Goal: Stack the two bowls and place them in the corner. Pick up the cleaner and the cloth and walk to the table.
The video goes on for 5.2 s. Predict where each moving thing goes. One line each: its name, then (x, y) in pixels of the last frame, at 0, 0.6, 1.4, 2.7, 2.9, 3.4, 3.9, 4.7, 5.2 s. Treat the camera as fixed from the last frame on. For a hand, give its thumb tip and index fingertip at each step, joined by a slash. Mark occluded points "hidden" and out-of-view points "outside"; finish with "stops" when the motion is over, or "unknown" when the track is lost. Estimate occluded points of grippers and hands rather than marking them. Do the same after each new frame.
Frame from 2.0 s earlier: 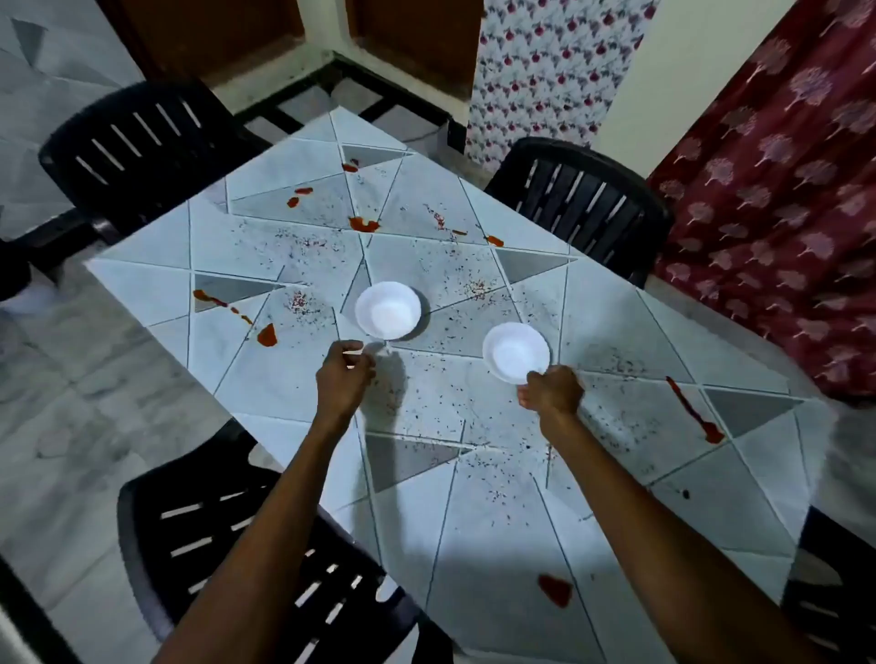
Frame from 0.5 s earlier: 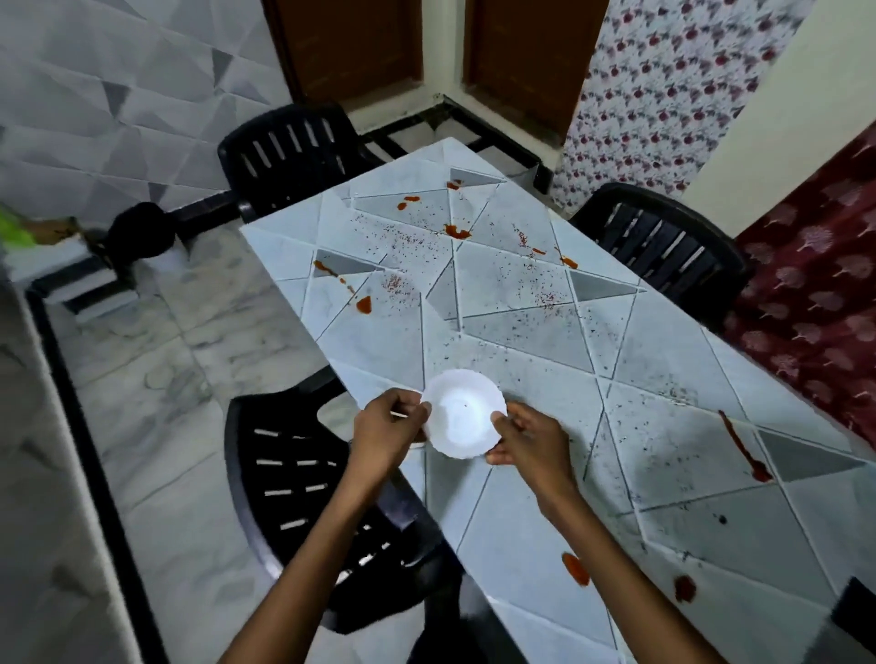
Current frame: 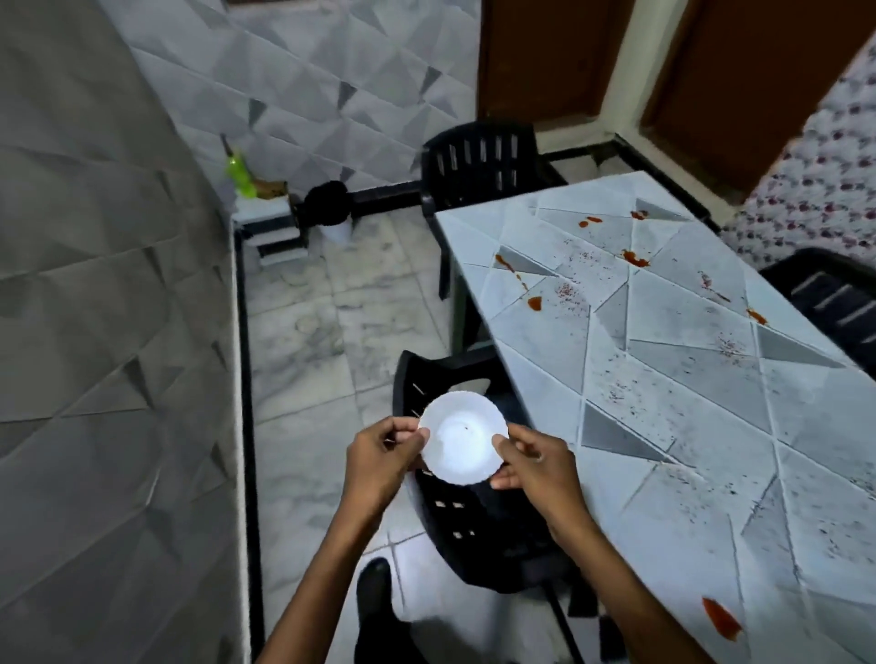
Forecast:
white bowl: (463, 437) (214, 262) (179, 106) (247, 198) stops
green spray bottle with pink nozzle: (241, 175) (241, 175) (241, 175) (241, 175) (241, 175) (241, 175) (240, 174) (238, 90) (285, 115)
yellow-brown cloth: (271, 188) (271, 188) (271, 188) (271, 188) (271, 188) (271, 188) (269, 190) (252, 99) (284, 138)
left hand: (429, 435)/(428, 433) (185, 268)/(189, 267) (162, 114)/(165, 113) (235, 201)/(237, 202) (233, 204)/(235, 204) (239, 176)/(226, 175) (240, 160)/(233, 160) (232, 82)/(231, 65) (264, 105)/(283, 91)
right hand: (502, 443)/(498, 430) (244, 261)/(245, 261) (199, 102)/(197, 101) (258, 197)/(260, 199) (257, 199)/(259, 201) (265, 183)/(269, 181) (265, 183)/(271, 185) (250, 92)/(260, 94) (279, 126)/(294, 134)

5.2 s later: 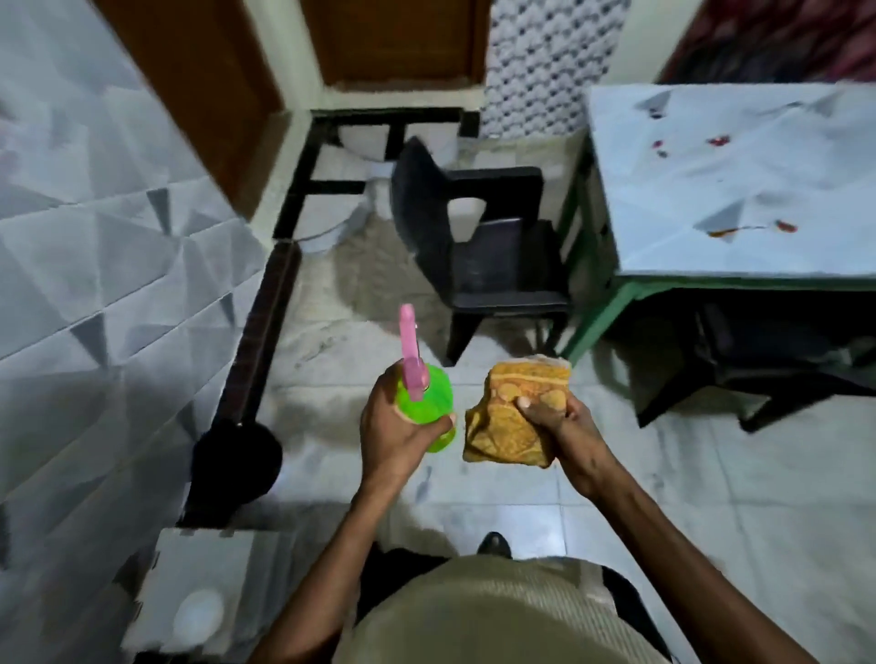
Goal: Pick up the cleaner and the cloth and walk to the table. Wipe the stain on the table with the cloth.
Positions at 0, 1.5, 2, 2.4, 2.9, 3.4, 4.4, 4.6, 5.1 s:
green spray bottle with pink nozzle: (426, 397) outside outside outside outside outside (872, 137) stops
yellow-brown cloth: (515, 412) outside outside outside outside outside outside outside outside
left hand: (465, 418)/(430, 368) outside outside outside outside outside outside outside outside
right hand: (530, 405)/(532, 387) outside outside outside outside outside outside outside outside

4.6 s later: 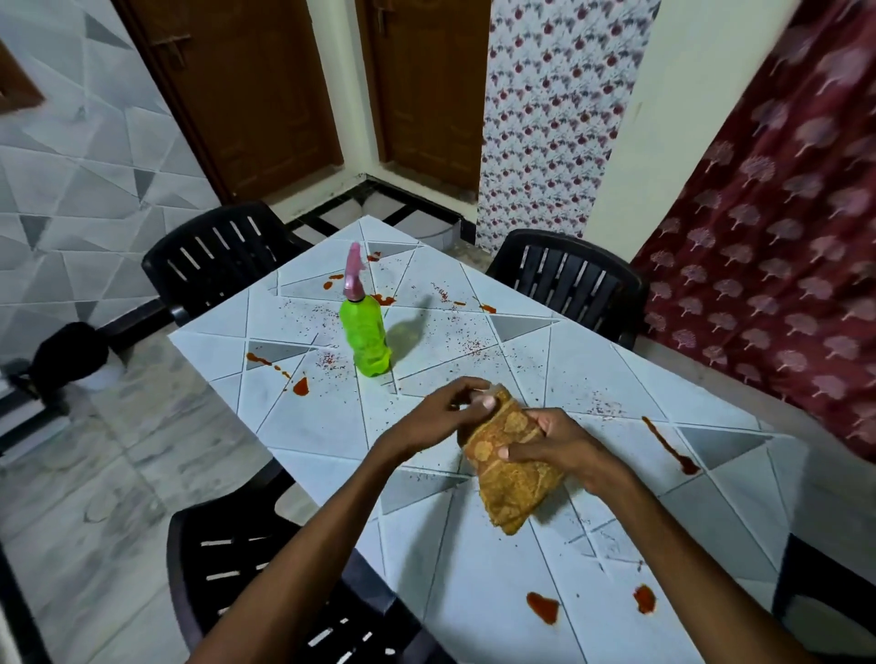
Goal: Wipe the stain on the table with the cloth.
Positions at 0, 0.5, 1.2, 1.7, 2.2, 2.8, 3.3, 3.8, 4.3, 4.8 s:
yellow-brown cloth: (509, 460) (634, 473) (712, 530) (734, 549) (775, 543) (794, 491) (603, 406) (574, 400) (616, 373) (466, 372)
left hand: (493, 402)/(493, 394) (601, 425)/(588, 418) (682, 500)/(658, 498) (694, 525)/(674, 525) (607, 469)/(599, 467) (597, 433)/(581, 413) (538, 412)/(521, 377) (497, 392)/(490, 369) (477, 378)/(464, 355) (435, 374)/(427, 362)
right hand: (497, 455)/(496, 429) (686, 462)/(630, 445) (756, 531)/(723, 512) (724, 543)/(722, 538) (770, 547)/(780, 534) (805, 482)/(804, 477) (605, 412)/(600, 382) (587, 398)/(589, 377) (610, 359)/(607, 348) (468, 370)/(458, 354)

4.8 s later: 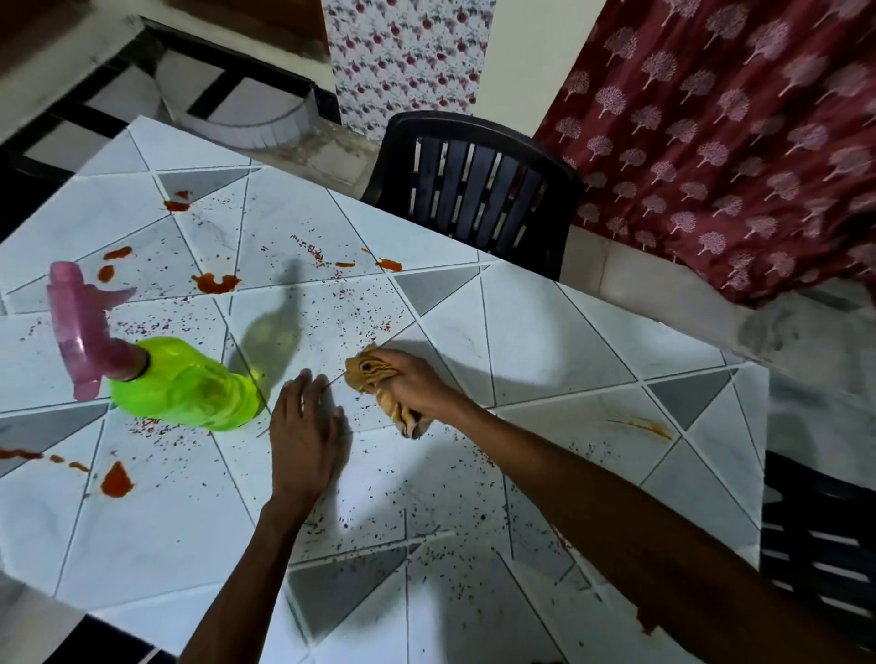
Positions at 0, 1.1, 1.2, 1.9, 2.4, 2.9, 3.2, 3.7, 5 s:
yellow-brown cloth: (382, 386) (355, 411) (374, 415) (504, 371) (418, 388) (441, 307) (390, 427) (673, 506) (595, 506)
left hand: (337, 407)/(320, 382) (319, 440)/(307, 407) (324, 439)/(314, 409) (354, 431)/(337, 401) (337, 423)/(318, 397) (353, 422)/(336, 393) (347, 444)/(343, 412) (462, 465)/(448, 422) (400, 455)/(398, 429)
right hand: (385, 384)/(364, 359) (351, 406)/(328, 390) (378, 414)/(353, 391) (501, 358)/(489, 344) (428, 376)/(415, 347) (429, 302)/(427, 293) (384, 416)/(365, 402) (678, 503)/(678, 462) (609, 512)/(611, 468)

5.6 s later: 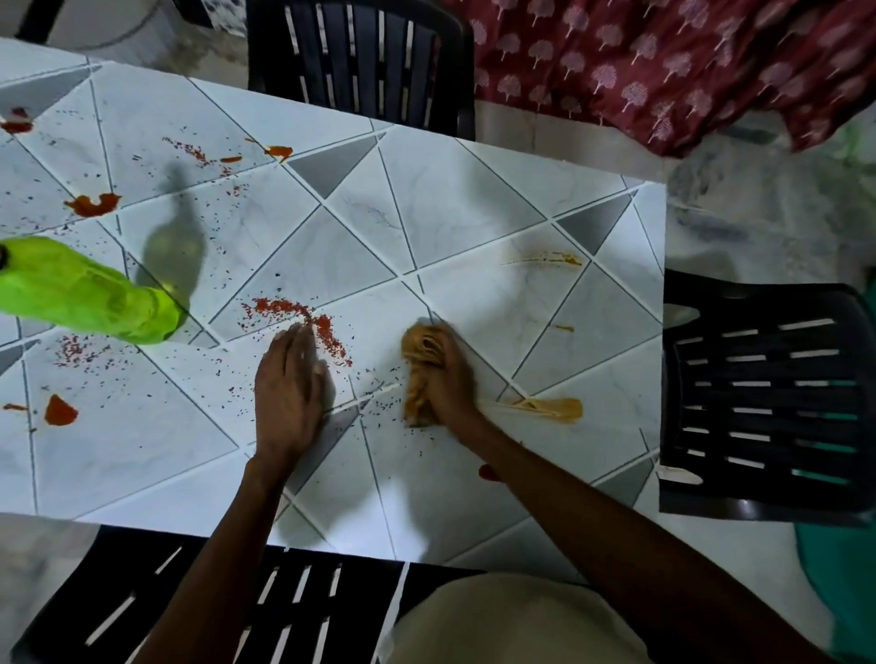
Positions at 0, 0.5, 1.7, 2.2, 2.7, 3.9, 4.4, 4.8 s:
green spray bottle with pink nozzle: (68, 289) (68, 289) (68, 289) (68, 289) (68, 289) (131, 286) (429, 414) (498, 447)
yellow-brown cloth: (423, 371) (340, 369) (386, 444) (265, 446) (411, 523) (239, 481) (395, 577) (419, 587)
left hand: (317, 361)/(303, 332) (285, 389)/(271, 359) (263, 482)/(248, 445) (177, 460)/(163, 421) (164, 483)/(158, 437) (99, 338)/(74, 268) (399, 485)/(411, 410) (460, 515)/(488, 444)
right hand: (418, 365)/(410, 334) (341, 368)/(330, 333) (386, 443)/(394, 406) (266, 456)/(286, 403) (405, 496)/(405, 496) (245, 483)/(261, 455) (404, 596)/(422, 564) (432, 595)/(452, 570)

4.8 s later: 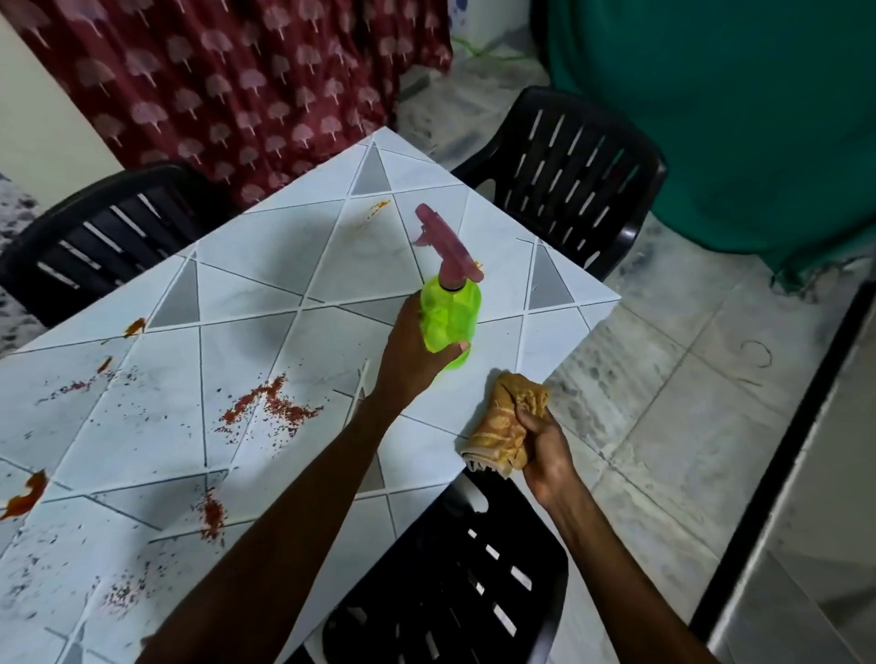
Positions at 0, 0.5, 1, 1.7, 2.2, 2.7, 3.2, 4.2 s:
green spray bottle with pink nozzle: (450, 309) (470, 313) stops
yellow-brown cloth: (502, 424) (383, 388) (173, 459) (354, 323) (137, 436) (159, 333) (69, 363) (92, 593)
left hand: (464, 346)/(432, 297) (251, 421)/(218, 393) (127, 472)/(119, 447) (172, 424)/(161, 401) (112, 434)/(112, 415) (56, 442)/(39, 422) (16, 471)/outside (34, 586)/(4, 562)
right hand: (511, 416)/(507, 396) (380, 384)/(370, 358) (159, 453)/(156, 427) (349, 323)/(354, 305) (137, 422)/(129, 402) (159, 327)/(141, 310) (49, 371)/(50, 357) (92, 578)/(85, 575)

